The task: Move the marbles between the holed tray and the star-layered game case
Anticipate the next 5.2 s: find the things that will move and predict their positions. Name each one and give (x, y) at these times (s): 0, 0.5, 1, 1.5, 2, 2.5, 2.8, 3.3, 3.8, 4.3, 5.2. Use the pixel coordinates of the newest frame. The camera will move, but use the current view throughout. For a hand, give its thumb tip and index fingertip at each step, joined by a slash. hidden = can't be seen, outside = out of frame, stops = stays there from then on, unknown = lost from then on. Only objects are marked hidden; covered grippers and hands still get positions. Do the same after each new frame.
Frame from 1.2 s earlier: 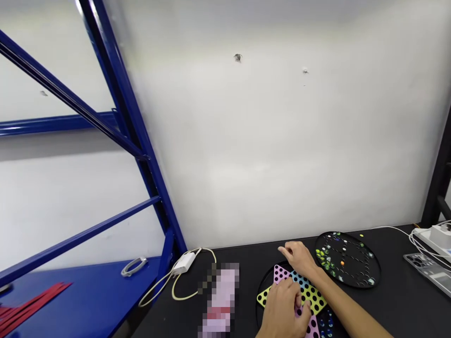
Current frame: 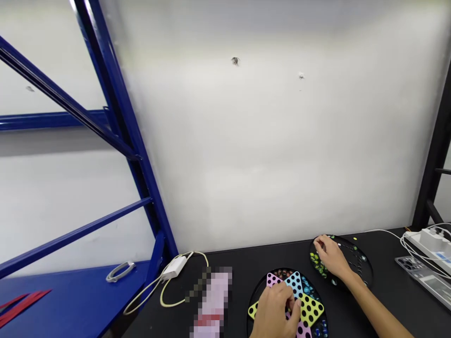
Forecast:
right hand: (316, 242)/(315, 248) (323, 257)/(318, 255) (328, 253)/(321, 254) (323, 257)/(321, 260) (330, 247)/(329, 251) (348, 290)/(352, 285) (343, 270)/(345, 270) (359, 234)/(359, 243) (359, 288)/(366, 282) (362, 240)/(365, 248) (332, 237)/(331, 236)

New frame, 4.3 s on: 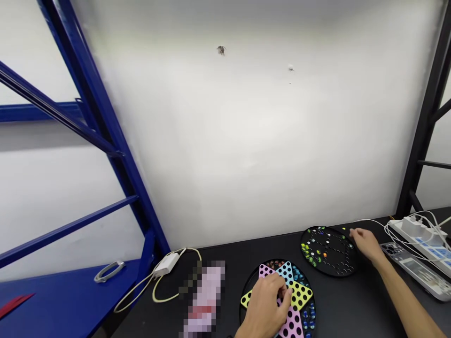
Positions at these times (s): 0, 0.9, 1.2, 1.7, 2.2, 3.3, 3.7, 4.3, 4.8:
round game case with colorful star board: (278, 299) (278, 299) (278, 299) (278, 299) (278, 299) (272, 286) stops
left hand: (286, 290)/(283, 301) (284, 293)/(282, 302) (285, 295)/(282, 303) (284, 296)/(282, 304) (285, 295)/(282, 304) (273, 279)/(265, 259) (255, 266)/(258, 258) (258, 267)/(262, 259) (259, 266)/(262, 260)
right hand: (350, 230)/(352, 238) (322, 229)/(322, 228) (320, 229)/(321, 231) (310, 231)/(308, 230) (316, 223)/(315, 230) (283, 243)/(294, 257) (267, 297)/(274, 308) (265, 308)/(272, 314) (265, 308)/(275, 316)

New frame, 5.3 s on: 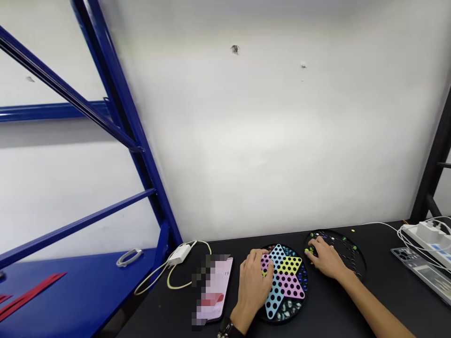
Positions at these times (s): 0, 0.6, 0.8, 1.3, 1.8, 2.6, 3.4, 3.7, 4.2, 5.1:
handful of yellow-green marbles: (311, 251) (305, 253) hidden hidden hidden (330, 248) (326, 249) (322, 251) hidden hidden
left hand: (268, 261)/(270, 256) (267, 259)/(271, 256) (266, 258)/(271, 256) (268, 259)/(271, 257) (268, 258)/(271, 257) (269, 259)/(272, 258) (272, 283)/(267, 258) (274, 272)/(263, 259) (268, 266)/(267, 265) (267, 266)/(268, 267)
right hand: (308, 250)/(308, 249) (304, 252)/(304, 254) (302, 252)/(303, 252) (302, 252)/(305, 259) (302, 253)/(306, 261) (335, 232)/(325, 238) (322, 229)/(317, 246) (321, 230)/(313, 242) (279, 269)/(292, 285) (271, 306)/(274, 304)

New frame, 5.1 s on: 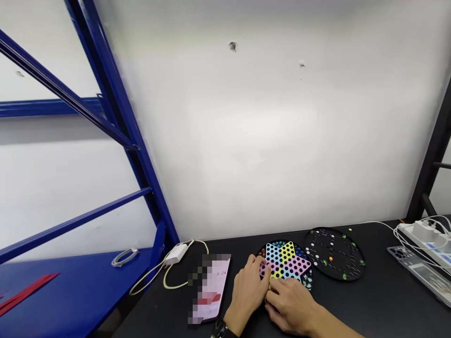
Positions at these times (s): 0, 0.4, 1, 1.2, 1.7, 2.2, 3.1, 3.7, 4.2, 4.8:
right hand: (268, 305)/(271, 304) (274, 290)/(277, 293) (324, 255)/(322, 258) (337, 249)/(332, 250) (359, 266)/(358, 262) (347, 241)/(344, 241) (333, 250)/(342, 255) (352, 243)/(354, 244) (354, 225)/(352, 231) (344, 221)/(343, 228)

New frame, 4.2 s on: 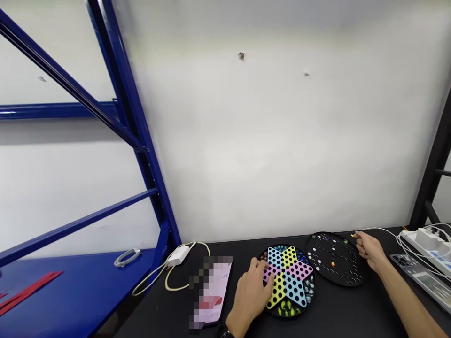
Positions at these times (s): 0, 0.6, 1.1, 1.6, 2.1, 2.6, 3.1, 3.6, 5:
small handful of green marbles: hidden (346, 230) (322, 238) (294, 247) (292, 264) (290, 285) (287, 310) stops
left hand: (269, 273)/(268, 270) (269, 276)/(268, 270) (267, 273)/(268, 271) (257, 265)/(263, 271) (255, 275)/(262, 280) (258, 274)/(263, 281) (257, 268)/(264, 275) (256, 268)/(262, 274) (254, 266)/(261, 271)
right hand: (356, 231)/(355, 236) (346, 227)/(345, 233) (315, 237)/(317, 238) (290, 231)/(288, 241) (256, 283)/(250, 283) (251, 303)/(244, 282) (335, 261)/(333, 260) (337, 262)/(334, 266) (268, 282)/(261, 280)

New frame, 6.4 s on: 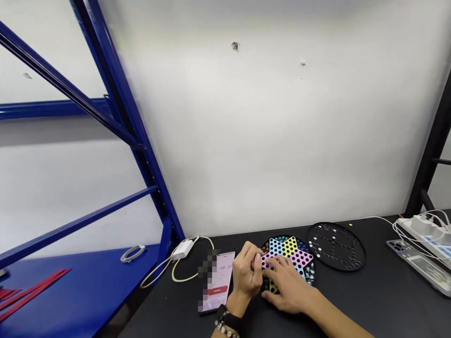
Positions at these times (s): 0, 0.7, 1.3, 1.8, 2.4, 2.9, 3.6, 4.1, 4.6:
round holed tray lid, black with printed top: (336, 247) (336, 247) (336, 247) (316, 256) (288, 270) (286, 266) stops
left hand: (257, 254)/(263, 259) (257, 254)/(264, 259) (256, 253)/(263, 259) (259, 254)/(265, 260) (251, 243)/(257, 252) (265, 262)/(261, 250) (276, 260)/(266, 243) (267, 260)/(263, 247) (266, 260)/(263, 248)
right hand: (263, 298)/(260, 279) (262, 301)/(259, 270) (288, 268)/(287, 254) unknown

